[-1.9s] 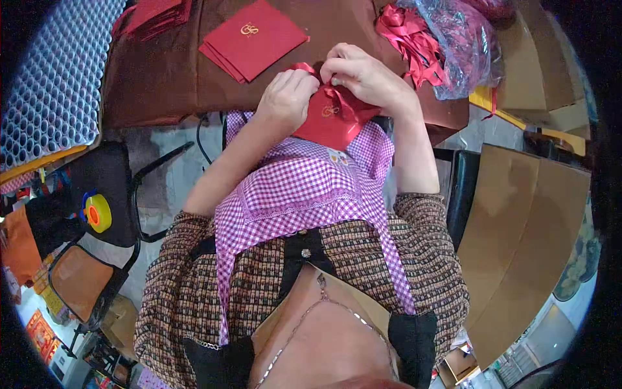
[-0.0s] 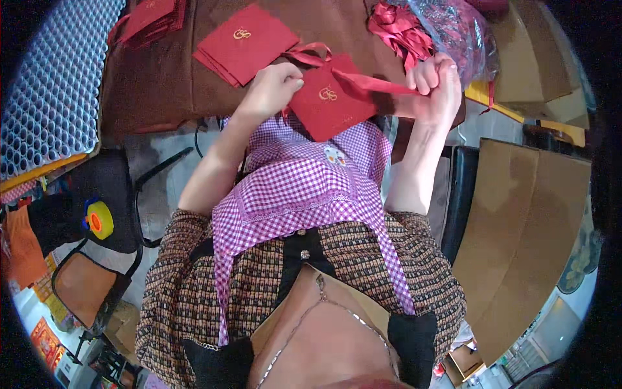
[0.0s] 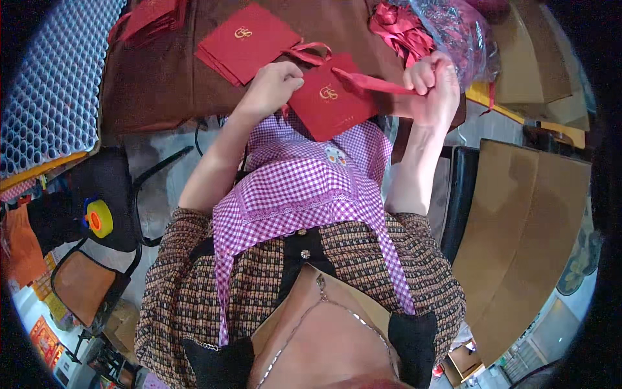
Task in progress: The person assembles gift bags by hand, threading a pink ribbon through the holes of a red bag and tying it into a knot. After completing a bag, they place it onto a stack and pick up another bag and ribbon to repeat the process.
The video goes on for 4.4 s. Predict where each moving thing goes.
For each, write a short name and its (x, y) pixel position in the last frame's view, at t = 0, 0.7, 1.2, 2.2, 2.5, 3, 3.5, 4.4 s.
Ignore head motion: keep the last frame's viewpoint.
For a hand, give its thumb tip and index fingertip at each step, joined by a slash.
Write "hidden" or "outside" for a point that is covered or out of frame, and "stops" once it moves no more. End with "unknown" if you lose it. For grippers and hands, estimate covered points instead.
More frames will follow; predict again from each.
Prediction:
red gift bag with gold logo: (332, 98) (346, 69) (348, 68) (352, 69) (352, 70) (353, 69) (351, 68) (342, 101)
pink satin ribbon: (377, 85) (345, 59) (346, 57) (330, 58) (332, 57) (332, 56) (343, 59) (332, 92)
left hand: (300, 81)/(297, 78) (304, 86)/(313, 68) (303, 84)/(307, 66) (304, 85)/(307, 73) (307, 87)/(307, 74) (307, 87)/(308, 74) (307, 85)/(308, 75) (316, 92)/(318, 88)
right hand: (440, 60)/(428, 54) (329, 84)/(327, 78) (320, 79)/(321, 73) (321, 78)/(325, 72) (324, 81)/(327, 75) (322, 82)/(325, 75) (320, 79)/(317, 67) (334, 82)/(333, 78)

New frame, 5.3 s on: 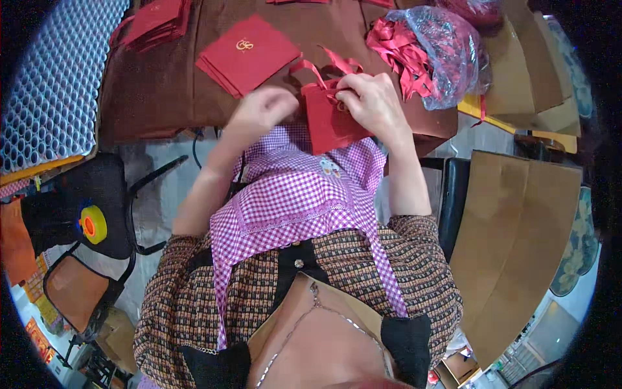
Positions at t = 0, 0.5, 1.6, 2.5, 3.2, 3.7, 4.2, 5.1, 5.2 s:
red gift bag with gold logo: (335, 117) (327, 120) (326, 112) outside outside outside stops
pink satin ribbon: (330, 92) (331, 96) (324, 80) outside outside outside hidden hidden hidden
red gift bag with gold logo: (250, 52) (250, 52) (250, 52) (250, 52) (250, 52) (250, 52) (253, 52) (269, 55) (276, 63)
pink satin ribbon: hidden hidden hidden hidden hidden hidden (406, 82) (376, 70) (369, 73)
left hand: (287, 98)/(289, 94) (305, 109)/(317, 104) (296, 92)/(310, 90) outside outside outside (229, 44)/(218, 41) (247, 47)/(235, 43) (252, 52)/(245, 45)
right hand: (342, 92)/(344, 88) (344, 84)/(352, 78) (381, 90)/(382, 81) outside outside outside (411, 91)/(417, 85) (375, 96)/(378, 92) (368, 103)/(370, 99)

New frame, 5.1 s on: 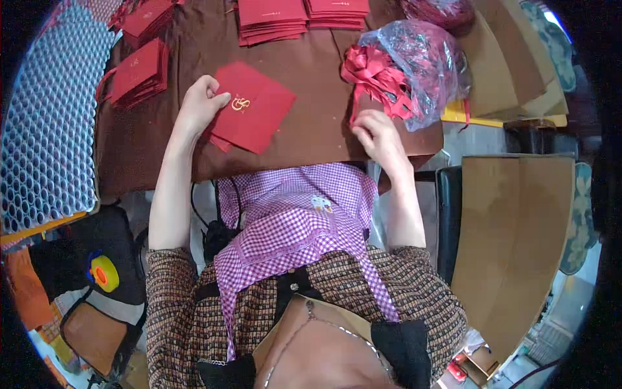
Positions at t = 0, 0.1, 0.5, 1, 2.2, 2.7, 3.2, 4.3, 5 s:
red gift bag with gold logo: (250, 108) (257, 115) (292, 141) (301, 150) (303, 155) (302, 157) (302, 160) (304, 165) (302, 160)
pink satin ribbon: (356, 102) (350, 107) (364, 114) (346, 98) (351, 101) (351, 103) (349, 105) (355, 110) (354, 107)
left hand: (228, 97)/(216, 94) (233, 102)/(226, 95) (271, 132)/(268, 118) (281, 134)/(280, 121) (293, 133)/(293, 119) (293, 132)/(294, 118) (293, 134)/(294, 119) (290, 140)/(299, 124) (295, 140)/(298, 123)
right hand: (358, 129)/(360, 124) (352, 137)/(353, 132) (370, 120)/(361, 111) (348, 125)/(343, 117) (308, 127)/(313, 128) (305, 130)/(311, 131) (308, 138)/(311, 136) (312, 142)/(316, 142) (311, 133)/(318, 136)

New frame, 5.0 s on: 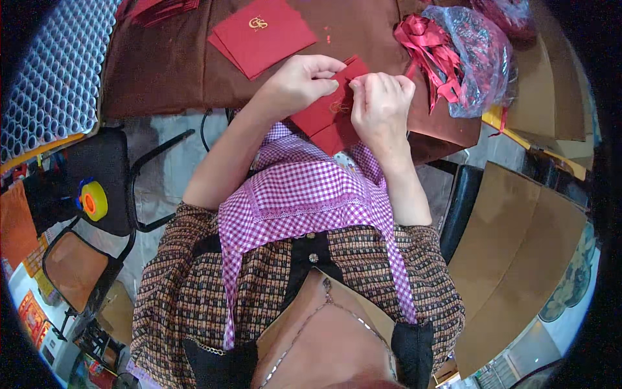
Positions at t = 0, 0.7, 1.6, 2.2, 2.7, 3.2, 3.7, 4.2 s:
red gift bag with gold logo: (339, 108) (341, 111) (340, 113) (343, 112) (342, 117) (346, 119) (354, 121) (358, 118)
pink satin ribbon: (410, 70) (409, 77) (410, 74) (414, 69) (411, 78) (369, 100) (345, 74) (337, 70)
left hand: (336, 85)/(342, 69) (338, 87)/(344, 71) (337, 88)/(342, 72) (336, 83)/(342, 68) (338, 87)/(348, 76) (346, 87)/(349, 84) (303, 49)/(309, 46) (290, 45)/(291, 23)
right hand: (357, 82)/(363, 87) (355, 83)/(361, 87) (349, 87)/(359, 88) (361, 86)/(364, 82) (357, 95)/(364, 92) (369, 82)/(364, 71) (377, 87)/(378, 82) (375, 81)/(375, 75)

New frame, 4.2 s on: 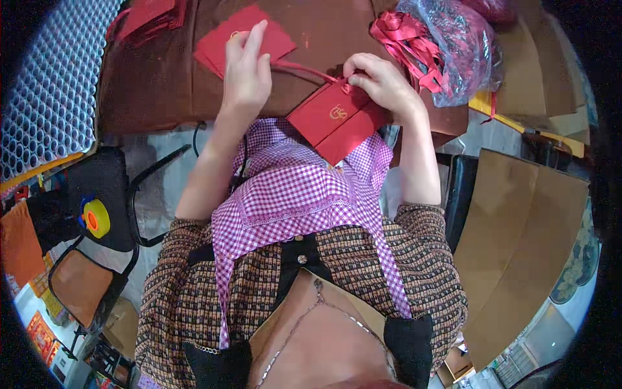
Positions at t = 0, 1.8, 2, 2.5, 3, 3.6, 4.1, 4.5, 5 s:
red gift bag with gold logo: (340, 118) (328, 108) (327, 109) (329, 105) (329, 94) (340, 83) (334, 94) (328, 116) (325, 122)
pink satin ribbon: (315, 73) (353, 78) (329, 79) (335, 77) (345, 71) (317, 52) (321, 56) (330, 106) (325, 114)
left hand: (267, 54)/(265, 33) (284, 100)/(291, 93) (287, 98)/(292, 91) (292, 100)/(294, 87) (296, 91)/(301, 76) (305, 86)/(309, 75) (310, 88)/(315, 77) (308, 92)/(315, 88) (307, 107)/(311, 104)
right hand: (353, 79)/(352, 74) (400, 64)/(398, 60) (338, 94)/(337, 86) (312, 104)/(313, 97) (315, 96)/(322, 95) (318, 87)/(325, 91) (337, 83)/(331, 69) (339, 92)/(334, 90) (334, 101)/(332, 100)

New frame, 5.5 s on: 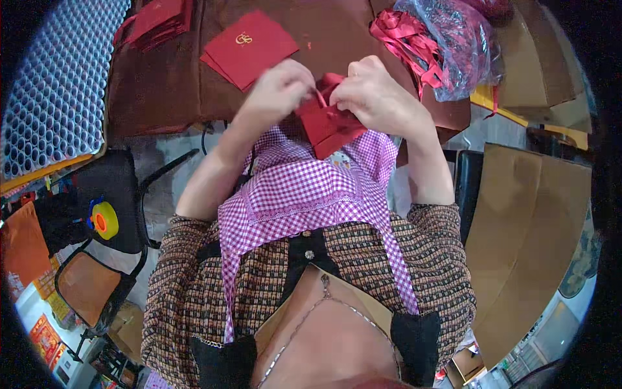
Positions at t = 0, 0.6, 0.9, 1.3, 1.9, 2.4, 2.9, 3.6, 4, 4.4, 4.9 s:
red gift bag with gold logo: (331, 121) (324, 118) (314, 109) (302, 102) (319, 99) (317, 106) stops
pink satin ribbon: (324, 102) (294, 79) (340, 79) (317, 68) (290, 58) (289, 61) (286, 62) (289, 60) (289, 61) (288, 61) hidden
pink satin ribbon: hidden hidden hidden hidden (412, 67) (402, 72) (370, 53) (361, 57) (362, 58) stops
left hand: (303, 84)/(305, 83) (242, 49)/(252, 49) (252, 55)/(262, 52) (304, 83)/(310, 70) (288, 82)/(284, 81) (293, 85)/(294, 77) (297, 84)/(297, 74) (303, 83)/(303, 73) stops
right hand: (345, 103)/(340, 101) (345, 111)/(344, 104) (356, 94)/(351, 86) (321, 82)/(317, 75) (409, 76)/(418, 70) (411, 73)/(403, 62) (348, 87)/(351, 81) (323, 78)/(326, 75) (320, 78)/(325, 78) (316, 80)/(323, 80) (314, 81)/(321, 84)

